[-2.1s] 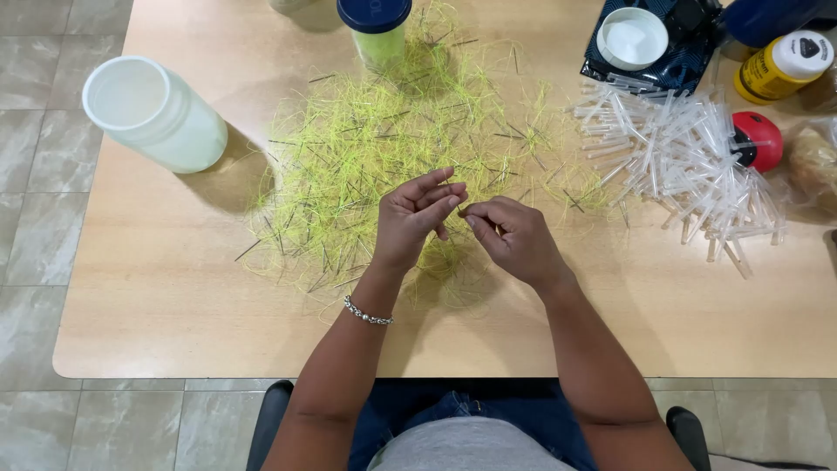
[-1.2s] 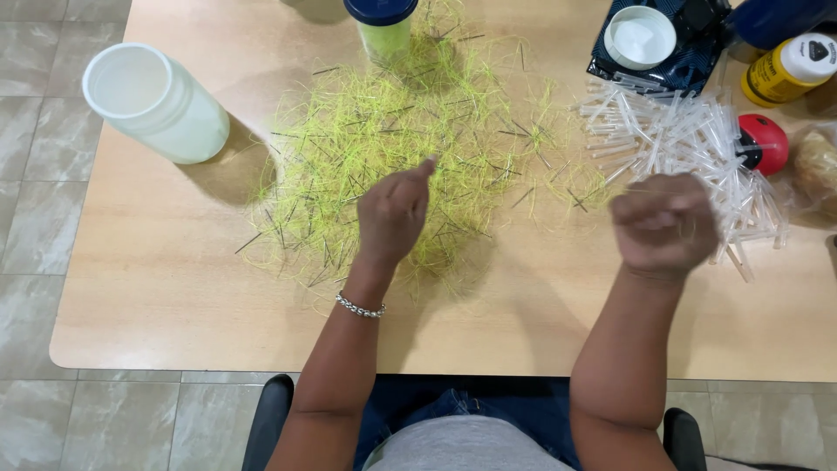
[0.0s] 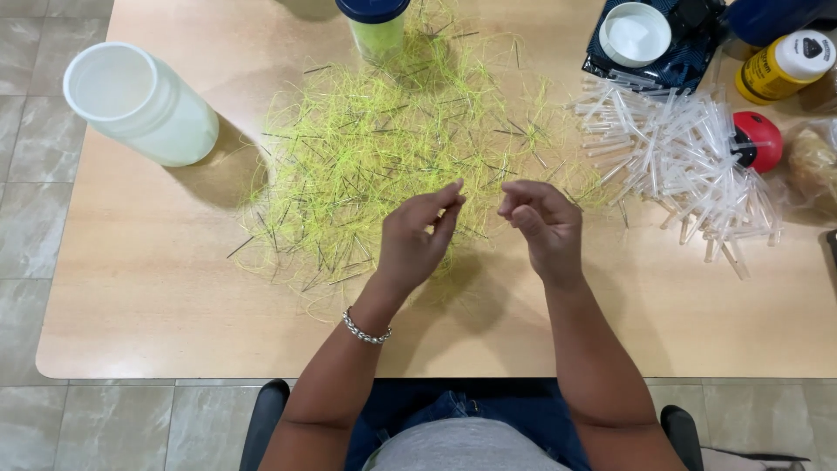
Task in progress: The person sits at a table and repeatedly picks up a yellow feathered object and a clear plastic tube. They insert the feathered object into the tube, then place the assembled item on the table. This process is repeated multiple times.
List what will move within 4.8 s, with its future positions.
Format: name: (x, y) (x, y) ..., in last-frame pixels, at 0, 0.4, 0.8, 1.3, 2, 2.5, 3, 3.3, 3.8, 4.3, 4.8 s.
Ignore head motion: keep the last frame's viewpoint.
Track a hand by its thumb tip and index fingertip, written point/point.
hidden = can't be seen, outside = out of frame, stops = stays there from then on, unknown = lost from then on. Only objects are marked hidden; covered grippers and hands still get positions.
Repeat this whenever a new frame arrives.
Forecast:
needle with yellow thread: (464, 195) (470, 197) (477, 220) (475, 216) (475, 230) (495, 257) (477, 239) (469, 225) (458, 205) (475, 203) (442, 182)
left hand: (456, 209)/(462, 184) (458, 209)/(468, 189) (473, 227)/(478, 201) (468, 224)/(478, 208) (472, 239)/(482, 214) (492, 274)/(507, 254) (476, 256)/(490, 229) (465, 233)/(472, 199) (458, 212)/(449, 175) (458, 214)/(477, 198) (445, 197)/(443, 168)
right hand: (515, 210)/(505, 187) (496, 210)/(496, 193) (479, 227)/(480, 224) (717, 244)/(712, 214) (536, 219)/(536, 239) (493, 234)/(474, 235) (494, 219)/(494, 209) (481, 226)/(480, 223) (472, 238)/(476, 236) (531, 220)/(532, 218) (804, 209)/(824, 188)

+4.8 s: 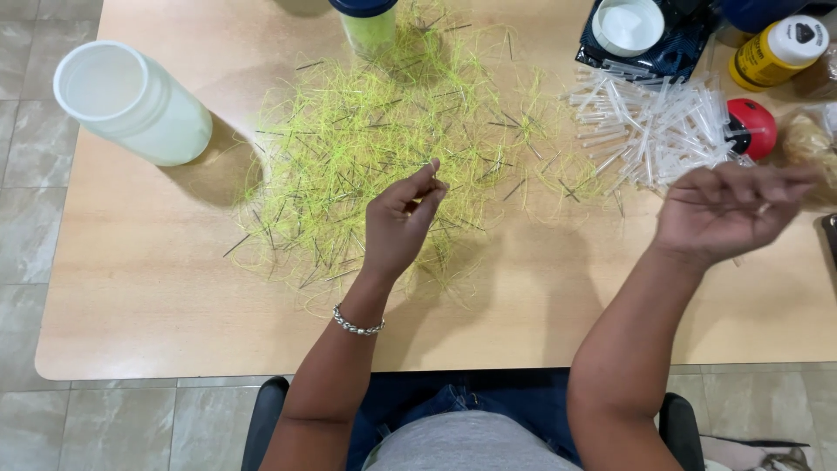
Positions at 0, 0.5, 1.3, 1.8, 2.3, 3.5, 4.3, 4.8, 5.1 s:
needle with yellow thread: (437, 178) (469, 208) (484, 247) (408, 174) (411, 167) (469, 224) (476, 236) (471, 231) (455, 209)
left hand: (441, 192)/(437, 163) (473, 225)/(471, 194) (477, 267)/(495, 240) (414, 189)/(409, 155) (416, 180)/(400, 147) (469, 237)/(477, 208) (473, 255)/(485, 228) (467, 251)/(480, 223) (453, 214)/(455, 181)
right hand: (799, 196)/(819, 174) (489, 213)/(470, 212) (487, 212)/(486, 209) (461, 262)/(469, 268) (504, 292)/(503, 310) (486, 209)/(474, 187) (489, 213)/(483, 210) (475, 218)/(473, 213) (469, 222)/(464, 221)

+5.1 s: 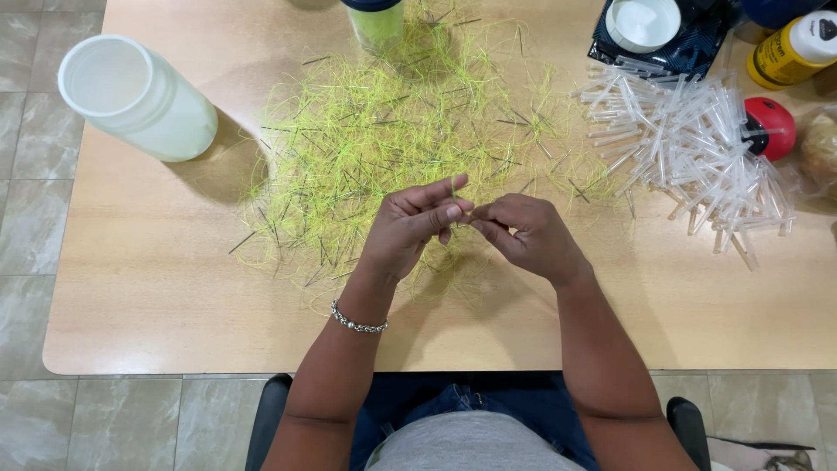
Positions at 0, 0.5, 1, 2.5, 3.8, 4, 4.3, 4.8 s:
needle with yellow thread: (460, 205) (455, 189) (485, 198) (486, 222) (485, 201) (485, 200) (486, 214) (481, 228)
left hand: (459, 211)/(461, 177) (457, 201)/(449, 165) (468, 206)/(489, 194) (479, 234)/(492, 211) (464, 209)/(485, 197) (468, 211)/(484, 199) (484, 228)/(484, 205) (477, 233)/(458, 164)
right hand: (475, 219)/(470, 218) (472, 227)/(467, 253) (550, 213)/(547, 240) (495, 199)/(492, 198) (485, 209)/(482, 208) (489, 205)/(487, 206) (485, 221)/(484, 169) (480, 239)/(476, 209)

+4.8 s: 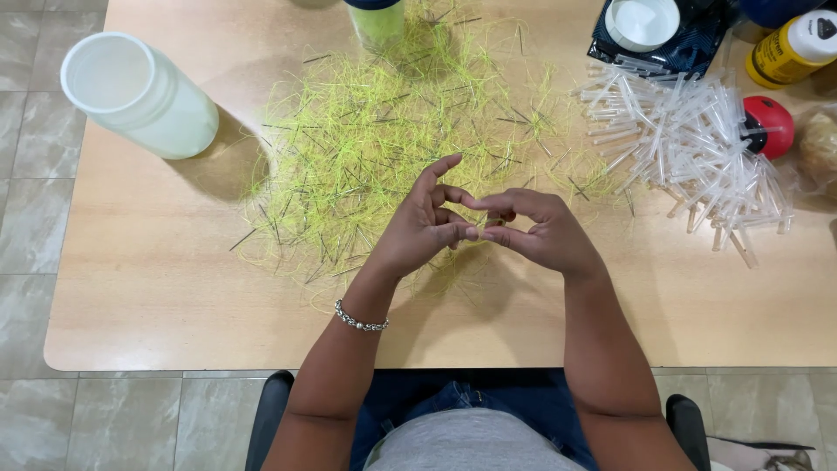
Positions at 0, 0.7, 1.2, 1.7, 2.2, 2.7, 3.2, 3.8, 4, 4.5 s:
needle with yellow thread: (480, 225) (483, 215) (483, 208) (513, 232) (542, 255) (626, 255) (646, 253) (650, 247) (624, 232) (506, 191)
clear plastic tube: hidden hidden hidden hidden hidden hidden hidden (602, 148) (541, 172) (475, 175)
left hand: (476, 230)/(457, 161) (486, 230)/(481, 193) (477, 214)/(472, 200) (481, 229)/(480, 211) (538, 263)/(528, 243) (622, 251)/(612, 235) (609, 160)/(606, 154) (593, 134)/(596, 131) (536, 169)/(540, 164) (468, 173)/(470, 165)
right hand: (479, 236)/(475, 206) (488, 212)/(489, 212) (489, 208)/(490, 205) (482, 239)/(475, 221) (553, 266)/(556, 269) (640, 257)/(633, 260) (657, 250)/(652, 251) (663, 244)/(657, 246) (639, 233)/(637, 235) (516, 189)/(517, 191)

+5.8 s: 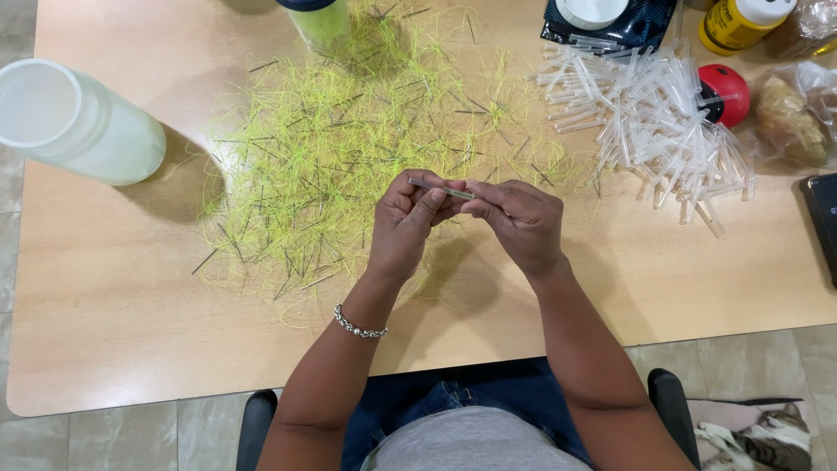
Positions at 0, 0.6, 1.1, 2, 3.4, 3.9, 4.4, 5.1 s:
clear plastic tube: (441, 188) (453, 194) (455, 191) (464, 192) hidden hidden hidden hidden
left hand: (438, 187)/(440, 182) (449, 199)/(449, 189) (449, 196)/(450, 184) (455, 198)/(459, 184) (46, 103)/(56, 117) (278, 99)/(259, 74) (322, 90)/(315, 76) (369, 127)/(372, 115)
right hand: (466, 200)/(469, 183) (481, 184)/(482, 182) (480, 192)/(479, 180) (480, 185)/(486, 179) (473, 186)/(465, 177) (460, 193)/(453, 185) (466, 181)/(458, 174) (403, 141)/(393, 136)

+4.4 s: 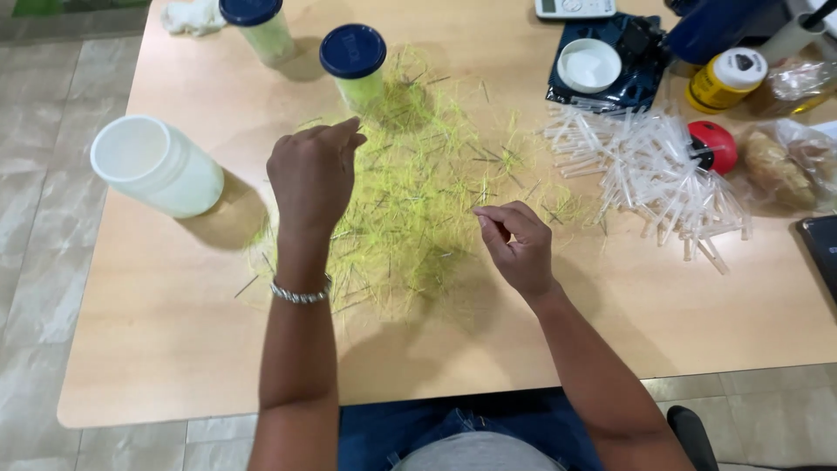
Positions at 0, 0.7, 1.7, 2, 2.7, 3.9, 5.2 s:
needle with yellow thread: hidden (420, 176) (773, 182) (719, 166) (333, 165) (453, 187) (601, 158)
left hand: (364, 139)/(359, 128) (407, 164)/(410, 155) (257, 142)/(226, 128) (521, 247)/(494, 158) (330, 141)/(327, 135) (442, 196)/(429, 166) (349, 226)/(313, 153)
right hand: (483, 216)/(476, 210) (432, 177)/(424, 173) outside (698, 172)/(673, 171) outside (462, 187)/(458, 186) (621, 155)/(607, 167)

